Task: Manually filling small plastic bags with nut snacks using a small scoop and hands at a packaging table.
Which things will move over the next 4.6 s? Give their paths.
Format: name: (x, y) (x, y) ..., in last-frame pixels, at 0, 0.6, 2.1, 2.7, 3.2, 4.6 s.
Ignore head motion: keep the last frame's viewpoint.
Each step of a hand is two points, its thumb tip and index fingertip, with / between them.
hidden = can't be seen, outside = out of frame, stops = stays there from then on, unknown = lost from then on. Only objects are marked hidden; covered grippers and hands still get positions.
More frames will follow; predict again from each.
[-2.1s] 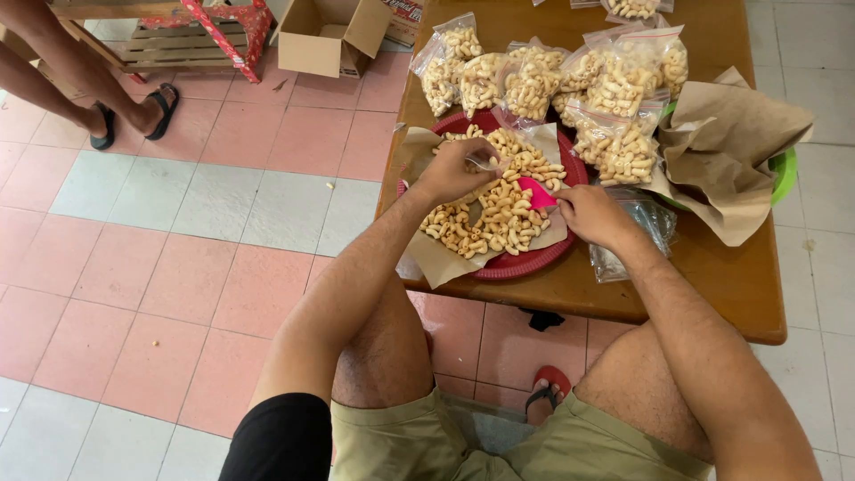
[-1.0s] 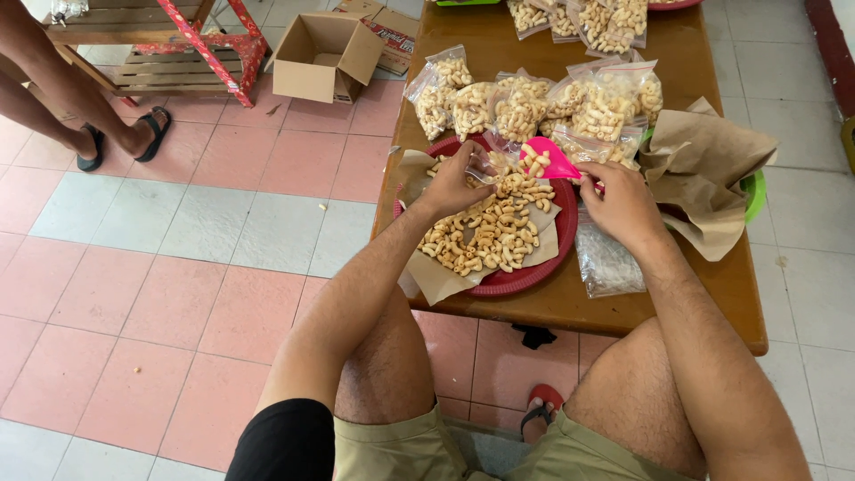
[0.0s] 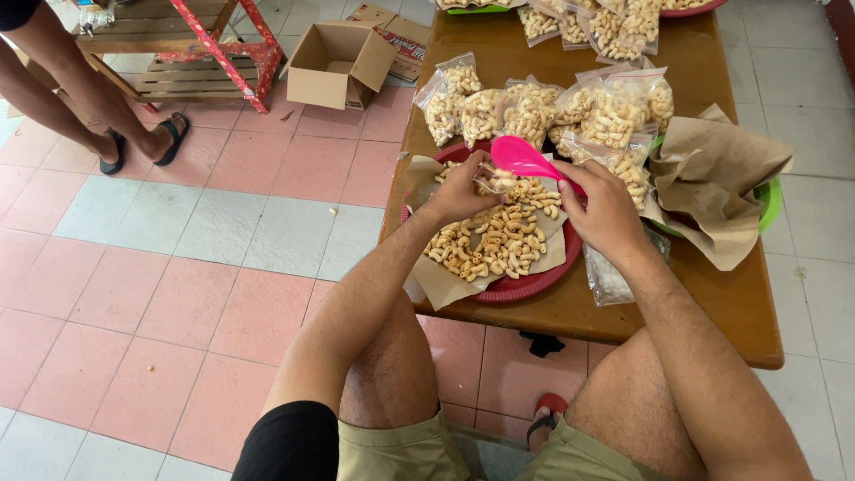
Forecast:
pink plastic scoop: (528, 160) (557, 196) (544, 152) (558, 176) (560, 188) (530, 166)
right hand: (562, 186)/(550, 167) (575, 222)/(567, 208) (571, 186)/(564, 161) (584, 203)/(575, 185) (584, 213)/(570, 197) (567, 195)/(549, 167)

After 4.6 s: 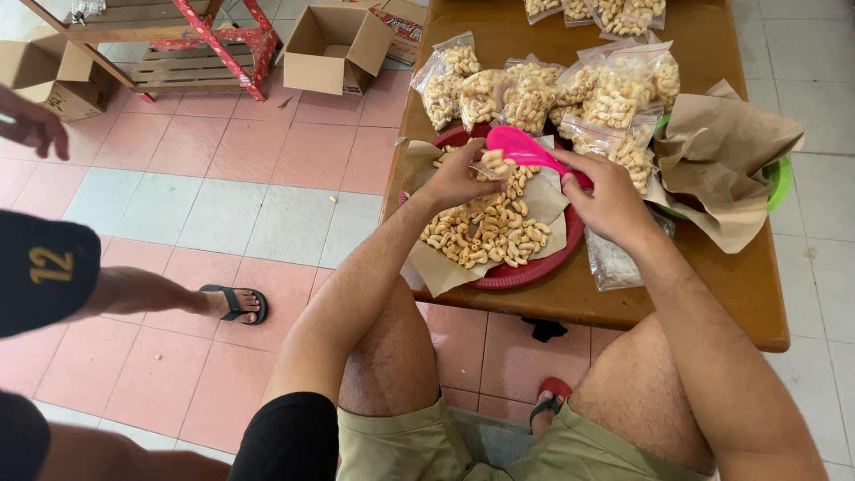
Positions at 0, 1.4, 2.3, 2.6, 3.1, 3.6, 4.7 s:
pink plastic scoop: (526, 150) (532, 154) (519, 167) (555, 137) (535, 222) stops
small clear zip bag: (492, 167) (485, 170) (489, 174) (487, 162) (484, 170) (510, 160) (507, 161)
left hand: (509, 190)/(497, 156) (502, 190)/(496, 154) (506, 194)/(505, 157) (502, 177)/(499, 146) (502, 161)/(498, 125) (513, 181)/(508, 128) (507, 170)/(500, 152)
right hand: (565, 179)/(547, 150) (583, 175)/(561, 153) (563, 192)/(541, 173) (586, 169)/(574, 142) (514, 219)/(530, 158) (502, 198)/(509, 163) (518, 166)/(516, 160)

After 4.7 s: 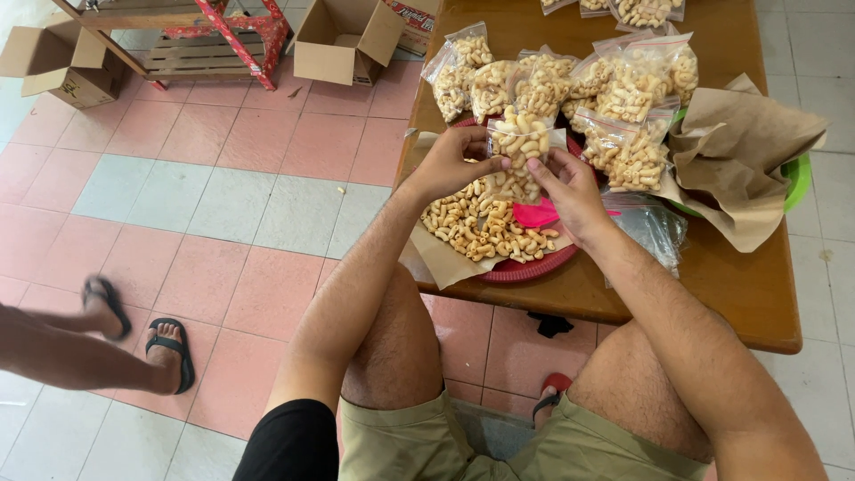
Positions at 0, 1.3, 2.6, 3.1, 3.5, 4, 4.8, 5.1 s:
small clear zip bag: (518, 154) (516, 176) (514, 185) (523, 195) (529, 196) (522, 181) stops
left hand: (518, 163)/(511, 144) (502, 158)/(493, 162) (507, 167)/(504, 160) (506, 169)/(497, 163) (505, 167)/(497, 170) (500, 155)/(497, 150) (507, 148)/(508, 143) (517, 153)/(519, 146)
right hand: (529, 158)/(528, 153) (536, 158)/(533, 155) (521, 172)/(523, 177) (527, 167)/(522, 186) (541, 171)/(529, 190) (535, 169)/(526, 172) (526, 171)/(531, 154) (523, 160)/(525, 153)

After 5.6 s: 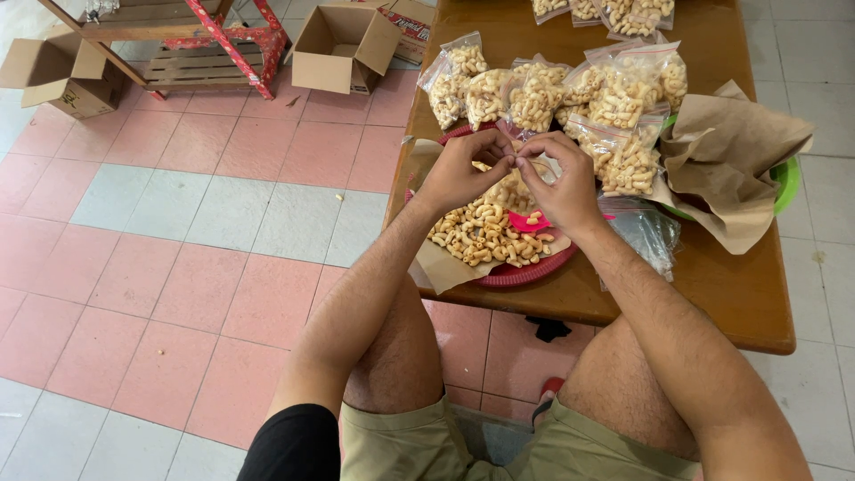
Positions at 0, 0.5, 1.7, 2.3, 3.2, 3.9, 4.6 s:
small clear zip bag: (516, 180) (510, 171) (503, 164) (509, 169) (531, 163) (682, 197) (713, 275)
left hand: (516, 159)/(516, 154) (504, 150)/(503, 145) (476, 143)/(473, 139) (500, 149)/(500, 140) (507, 137)/(509, 136) (480, 174)/(476, 173) (479, 184)/(475, 176)
right hand: (519, 158)/(519, 158) (526, 156)/(526, 155) (541, 153)/(546, 141) (526, 154)/(530, 153) (555, 149)/(562, 130) (715, 176)/(698, 183) (630, 246)/(642, 234)

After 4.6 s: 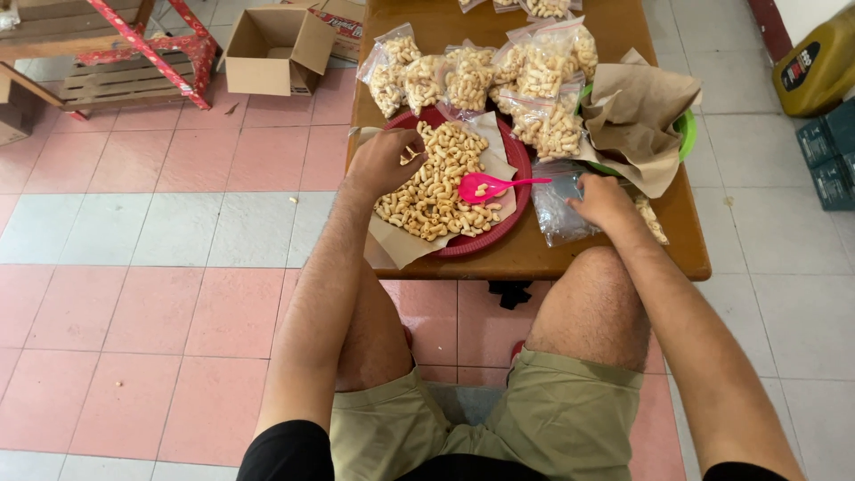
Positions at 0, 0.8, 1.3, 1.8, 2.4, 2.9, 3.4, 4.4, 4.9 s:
pink plastic scoop: (490, 187) (490, 187) (490, 187) (490, 187) (490, 187) (490, 187) (486, 186) (494, 190) (500, 155)
small clear zip bag: hidden (557, 188) (454, 122) (459, 123) (467, 128) (460, 135) (417, 154) (424, 164) (444, 163)
left hand: (424, 158)/(419, 152) (424, 160)/(419, 154) (436, 98)/(448, 92) (469, 128)/(463, 109) (462, 142)/(467, 104) (453, 174)/(452, 114) (428, 175)/(423, 136) (434, 183)/(428, 147) (451, 183)/(442, 148)
right hand: (567, 202)/(576, 191) (568, 177)/(573, 171) (471, 143)/(475, 130) (465, 124)/(467, 122) (462, 138)/(460, 129) (454, 165)/(454, 161) (515, 193)/(507, 177) (520, 185)/(515, 187) (529, 154)/(520, 151)

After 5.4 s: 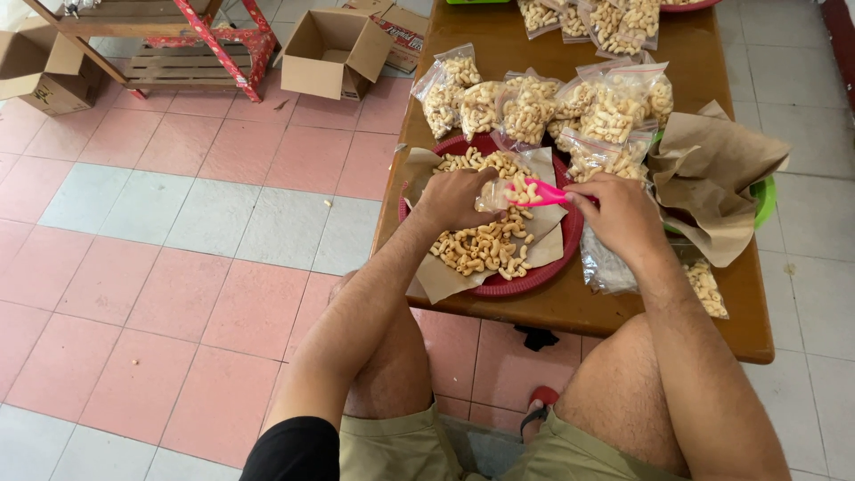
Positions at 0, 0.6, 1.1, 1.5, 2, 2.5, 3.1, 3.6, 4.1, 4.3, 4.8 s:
pink plastic scoop: (542, 194) (525, 159) (552, 138) (551, 206) (536, 196) (526, 156) (546, 229) (539, 217) (519, 163) (534, 141) (566, 209)
small clear zip bag: (496, 196) (497, 169) (485, 146) (457, 144) (475, 174) (498, 173) (475, 158) (483, 171) (494, 174) (487, 162) (456, 158)
left hand: (503, 215)/(494, 179) (513, 189)/(496, 137) (510, 167)/(484, 125) (482, 155)/(463, 122) (492, 197)/(471, 160) (520, 192)/(509, 164) (502, 174)/(495, 157) (501, 195)/(484, 169) (515, 203)/(502, 178) (504, 189)/(496, 163) (488, 188)/(482, 154)
right hand: (570, 198)/(564, 194) (547, 176)/(544, 162) (581, 154)/(580, 142) (564, 210)/(569, 204) (563, 202)/(559, 197) (556, 168)/(554, 157) (569, 225)/(564, 223) (562, 218)/(559, 213) (547, 177)/(545, 162) (568, 158)/(568, 147) (592, 219)/(589, 212)

